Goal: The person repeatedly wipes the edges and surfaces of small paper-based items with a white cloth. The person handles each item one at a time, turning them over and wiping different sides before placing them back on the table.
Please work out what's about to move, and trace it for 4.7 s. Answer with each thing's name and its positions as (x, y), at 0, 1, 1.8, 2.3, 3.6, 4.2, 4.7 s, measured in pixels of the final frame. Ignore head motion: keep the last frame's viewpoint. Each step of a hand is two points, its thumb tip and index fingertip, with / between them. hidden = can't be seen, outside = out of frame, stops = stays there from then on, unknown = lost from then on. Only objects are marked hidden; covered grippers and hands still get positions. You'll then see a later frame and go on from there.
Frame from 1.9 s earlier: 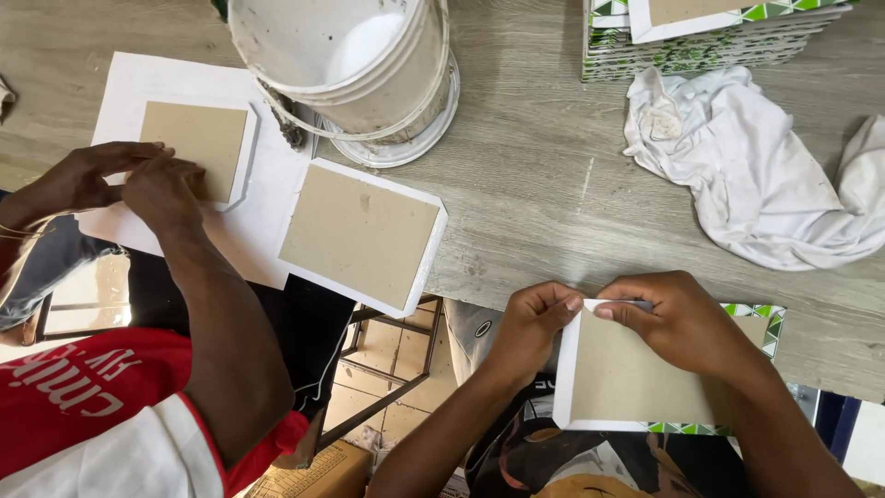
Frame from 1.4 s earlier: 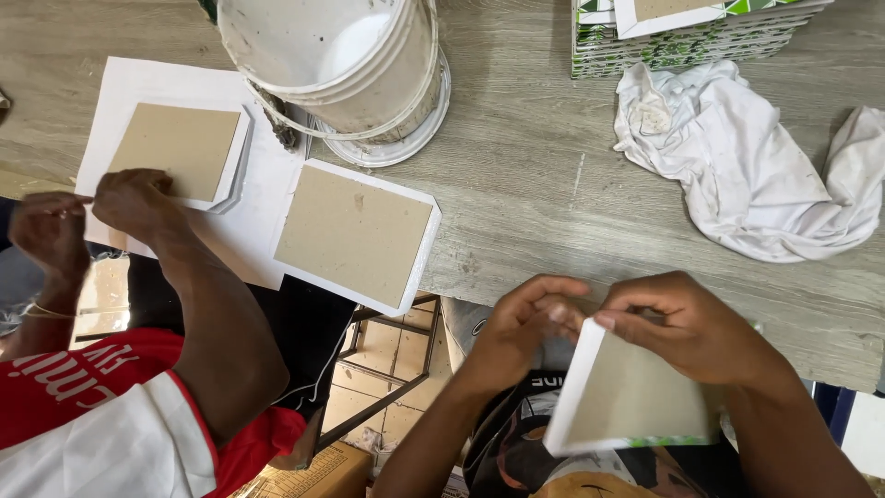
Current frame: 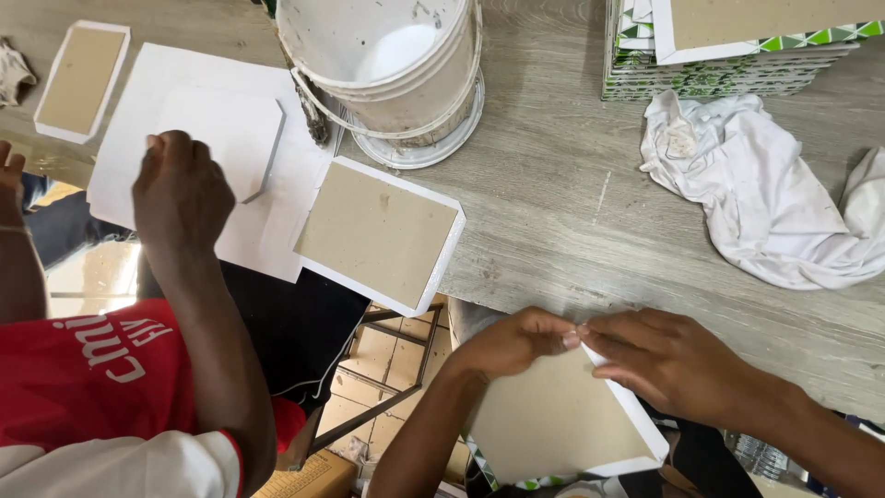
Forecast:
white cloth: (761, 187) (761, 187) (757, 162) (663, 175) (681, 152) (708, 180) (708, 180)
cardboard cover with green patterned paper: (560, 412) (577, 329) (582, 298) (572, 286) (585, 304) (578, 315) (612, 292)
left hand: (582, 339)/(597, 350) (530, 251)/(542, 262) (576, 255)/(617, 232) (557, 235)/(572, 204) (549, 254)/(567, 223) (479, 319)/(486, 325) (502, 280)/(522, 259)
right hand: (596, 374)/(585, 342) (646, 262)/(635, 266) (730, 241)/(728, 213) (615, 247)/(629, 259) (670, 215)/(672, 197) (646, 262)/(647, 242) (726, 279)/(696, 274)

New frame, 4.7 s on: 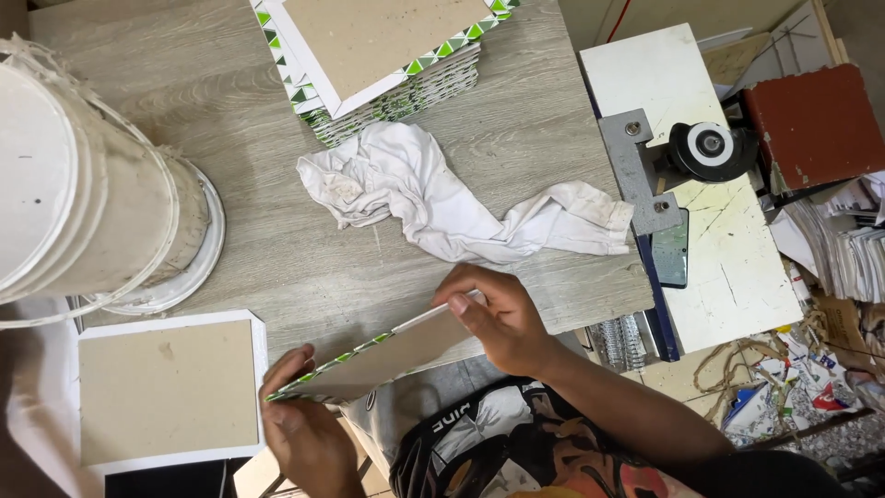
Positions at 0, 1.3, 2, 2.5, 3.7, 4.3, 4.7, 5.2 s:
cardboard cover with green patterned paper: (380, 357) (415, 406) (414, 409) (416, 409) (479, 396) (436, 425) (501, 312) outside
left hand: (268, 409)/(301, 359) (352, 362)/(348, 398) (337, 368)/(345, 400) (340, 366)/(348, 397) (451, 373)/(440, 393) (376, 417)/(390, 448) (345, 397)/(367, 363) (335, 343)/(361, 329)
right hand: (455, 301)/(436, 305) (668, 238)/(658, 240) (686, 258)/(671, 260) (678, 254)/(665, 254) (507, 368)/(483, 315) (476, 352)/(490, 381) (548, 297)/(535, 295) (340, 138)/(320, 56)

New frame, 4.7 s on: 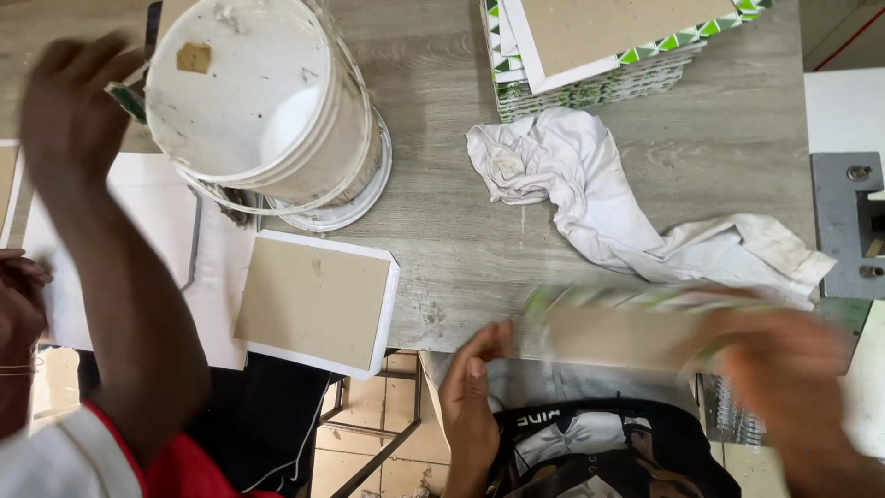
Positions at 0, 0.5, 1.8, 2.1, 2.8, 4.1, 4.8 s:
white cloth: (602, 194) (602, 194) (602, 194) (602, 194) (564, 177) (492, 176) (459, 164)
cardboard cover with green patterned paper: (643, 329) outside (583, 59) stops
cardboard cover with green patterned paper: (315, 302) (315, 302) (512, 356) (501, 330) (503, 318) (504, 320) (508, 327)
left hand: (477, 358)/(498, 335) (484, 306)/(507, 301) (404, 364)/(429, 349) (419, 276)/(443, 270) (521, 292)/(552, 271) (466, 276)/(464, 242) (447, 277)/(451, 258)
right hand: (692, 331)/(675, 325) (534, 117)/(542, 35) (505, 342)/(478, 293) (551, 310)/(544, 264) (567, 246)/(553, 223) (498, 254)/(502, 262) (449, 241)/(459, 240)

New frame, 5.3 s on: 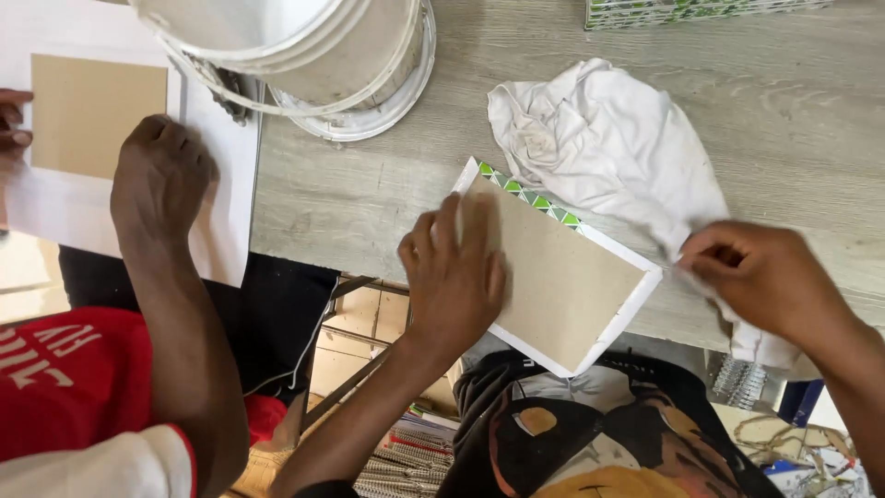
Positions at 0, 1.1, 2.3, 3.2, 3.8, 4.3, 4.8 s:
white cloth: (629, 152) (707, 119) (665, 116) (637, 100) (607, 103) (552, 96) (654, 119)
cardboard cover with green patterned paper: (546, 273) (578, 313) (546, 283) (533, 259) (518, 261) (529, 282) (543, 288)
left hand: (492, 257)/(484, 210) (497, 276)/(512, 240) (539, 253)/(579, 233) (508, 228)/(508, 192) (487, 232)/(492, 205) (484, 242)/(498, 225) (482, 279)/(489, 254)
right hand: (690, 265)/(684, 263) (618, 279)/(616, 229) (594, 233)/(580, 216) (627, 239)/(620, 237) (632, 247)/(623, 246) (499, 199)/(510, 200) (677, 278)/(668, 260)

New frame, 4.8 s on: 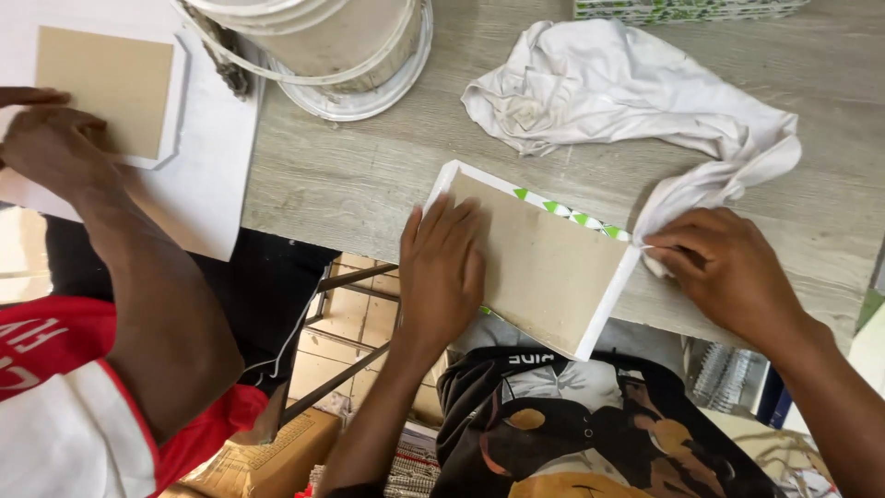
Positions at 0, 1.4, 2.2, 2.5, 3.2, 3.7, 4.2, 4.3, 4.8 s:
white cloth: (636, 104) (738, 82) (699, 144) (827, 53) (718, 99) (728, 124) (758, 138) (773, 139) (753, 133)
cardboard cover with green patterned paper: (528, 260) (562, 235) (549, 264) (562, 268) (539, 252) (537, 257) (543, 267) (546, 266) (545, 254)
left hand: (470, 250)/(478, 227) (551, 181)/(586, 172) (540, 219)/(556, 207) (535, 227)/(553, 172) (488, 220)/(513, 201) (490, 222)/(510, 210) (495, 224)/(508, 210) (497, 226)/(511, 188) (497, 211)/(519, 190)
right hand: (657, 257)/(649, 241) (803, 141)/(796, 116) (579, 196)/(570, 186) (712, 100)/(699, 105) (533, 181)/(526, 191) (584, 219)/(584, 221) (601, 236)/(597, 241) (644, 263)/(617, 254) (581, 208)/(575, 214)

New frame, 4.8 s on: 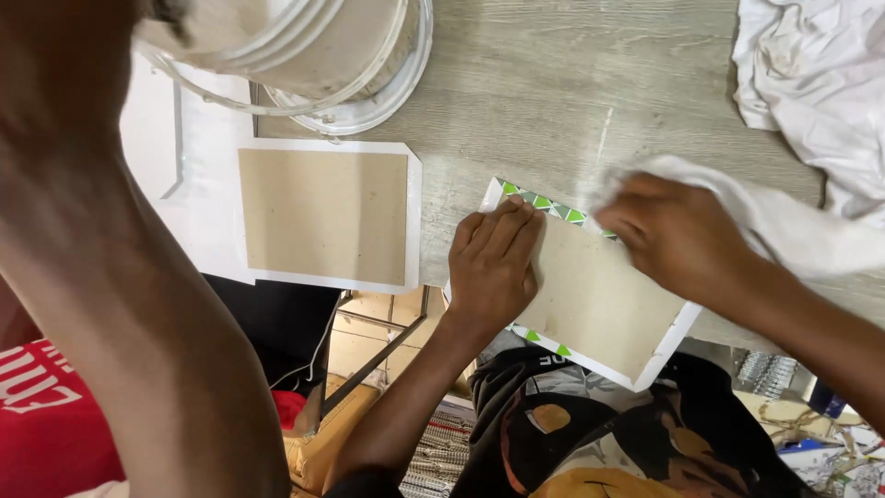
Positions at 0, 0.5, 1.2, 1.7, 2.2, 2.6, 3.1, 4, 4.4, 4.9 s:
white cloth: (830, 138) (840, 124) (881, 150) outside (855, 166) outside stops
cardboard cover with green patterned paper: (574, 285) (572, 285) (585, 296) (600, 309) (558, 285) (577, 340) (609, 341) (601, 330) (590, 313) (605, 318)
left hand: (519, 237)/(542, 213) (512, 233)/(537, 226) (518, 243)/(537, 233) (548, 342)/(556, 345) (494, 340)/(513, 343) (467, 310)/(485, 342) (502, 316)/(525, 285) (473, 261)/(511, 282) (480, 264)/(517, 275) (495, 264)/(534, 257)
right hand: (614, 225)/(607, 233) (692, 271)/(677, 275) (567, 231)/(569, 237) (748, 266)/(725, 266) (637, 173)/(638, 147) (714, 222)/(637, 208) (750, 222)/(722, 253) (735, 224)/(683, 243) (733, 212)/(691, 225) (737, 225)/(690, 264)

